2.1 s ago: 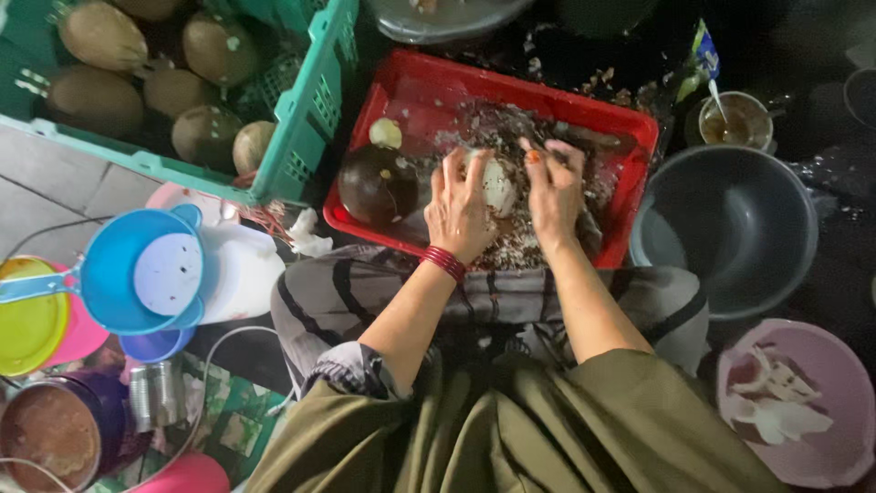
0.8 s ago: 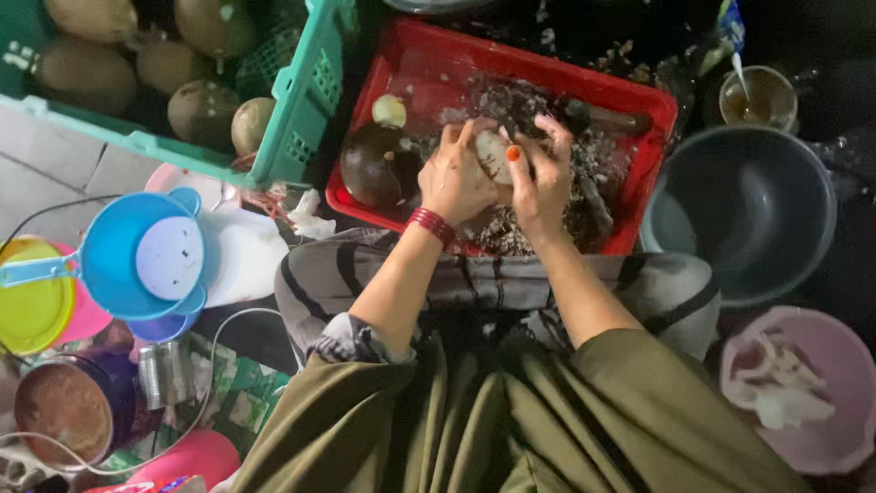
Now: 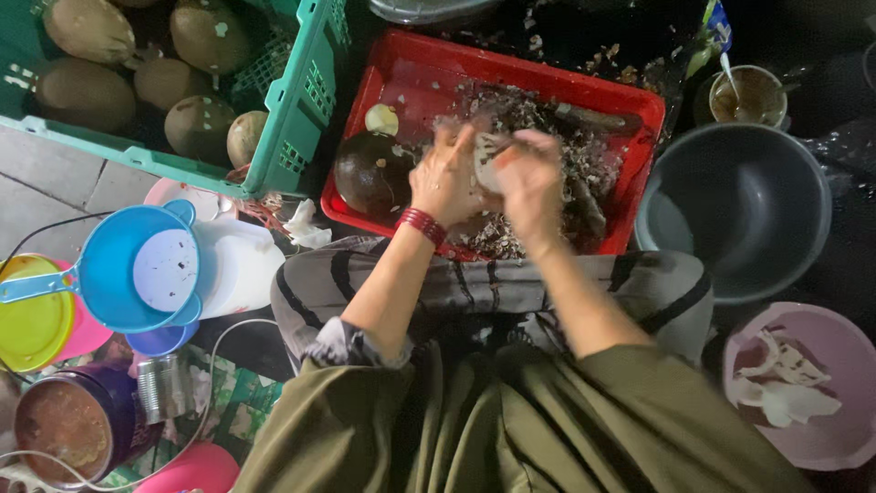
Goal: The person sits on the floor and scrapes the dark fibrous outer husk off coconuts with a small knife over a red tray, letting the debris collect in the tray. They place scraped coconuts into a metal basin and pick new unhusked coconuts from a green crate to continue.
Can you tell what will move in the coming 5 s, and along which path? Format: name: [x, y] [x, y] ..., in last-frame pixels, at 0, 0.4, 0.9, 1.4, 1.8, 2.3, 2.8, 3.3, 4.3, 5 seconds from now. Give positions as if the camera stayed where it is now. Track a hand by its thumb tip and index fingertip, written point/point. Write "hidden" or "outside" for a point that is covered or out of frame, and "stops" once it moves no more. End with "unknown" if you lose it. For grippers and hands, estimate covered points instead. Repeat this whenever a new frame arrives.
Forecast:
small scraping knife: [498, 141] [504, 140] [511, 138] [514, 135] [516, 132] [526, 126] [536, 119] [546, 112] [525, 121] [504, 123]
left hand: [493, 193]/[479, 123] [503, 201]/[475, 135] [503, 205]/[486, 139] [503, 201]/[478, 136] [504, 210]/[482, 139] [497, 198]/[483, 136] [501, 206]/[489, 140] [498, 206]/[472, 135] [496, 211]/[452, 126] [496, 213]/[483, 139]
right hand: [517, 151]/[512, 148] [518, 157]/[516, 141] [508, 156]/[505, 142] [501, 148]/[503, 136] [517, 149]/[517, 143] [501, 156]/[498, 144] [508, 148]/[504, 143] [538, 141]/[532, 148] [530, 145]/[514, 140] [508, 144]/[499, 148]

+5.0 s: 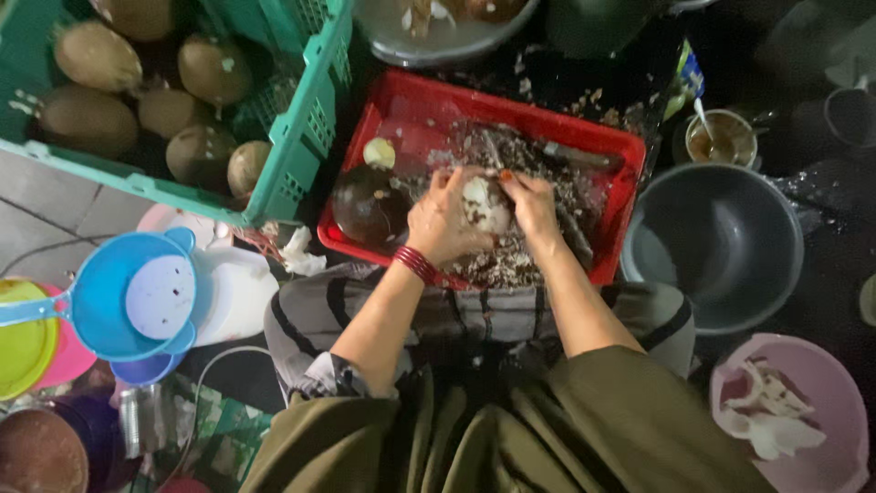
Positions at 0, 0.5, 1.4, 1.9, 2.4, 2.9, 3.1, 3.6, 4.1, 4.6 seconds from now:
small scraping knife: [495, 157] [515, 165] [510, 160] hidden hidden hidden [513, 168] [508, 165] [504, 162] [499, 159]
right hand: [499, 177]/[490, 181] [522, 186]/[515, 185] [521, 182]/[516, 189] [499, 186]/[493, 180] [495, 188]/[495, 190] [509, 172]/[505, 175] [515, 186]/[509, 182] [504, 188]/[501, 186] [504, 195]/[499, 192] [499, 177]/[490, 184]

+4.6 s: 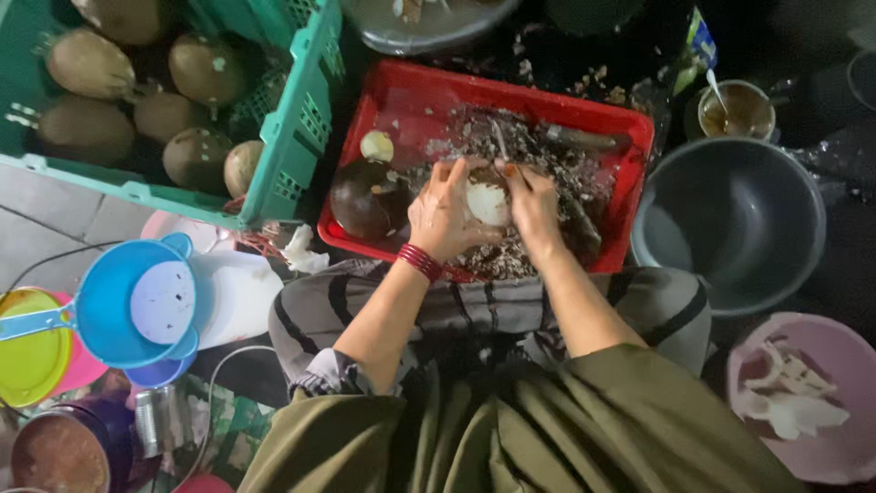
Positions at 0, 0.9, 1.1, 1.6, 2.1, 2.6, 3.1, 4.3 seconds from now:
right hand: [501, 164]/[492, 171] [507, 184]/[501, 181] [506, 171]/[497, 176] [517, 170]/[508, 174] [500, 181]/[502, 180] [500, 175]/[498, 181] [510, 177]/[501, 179] [503, 179]/[501, 174]

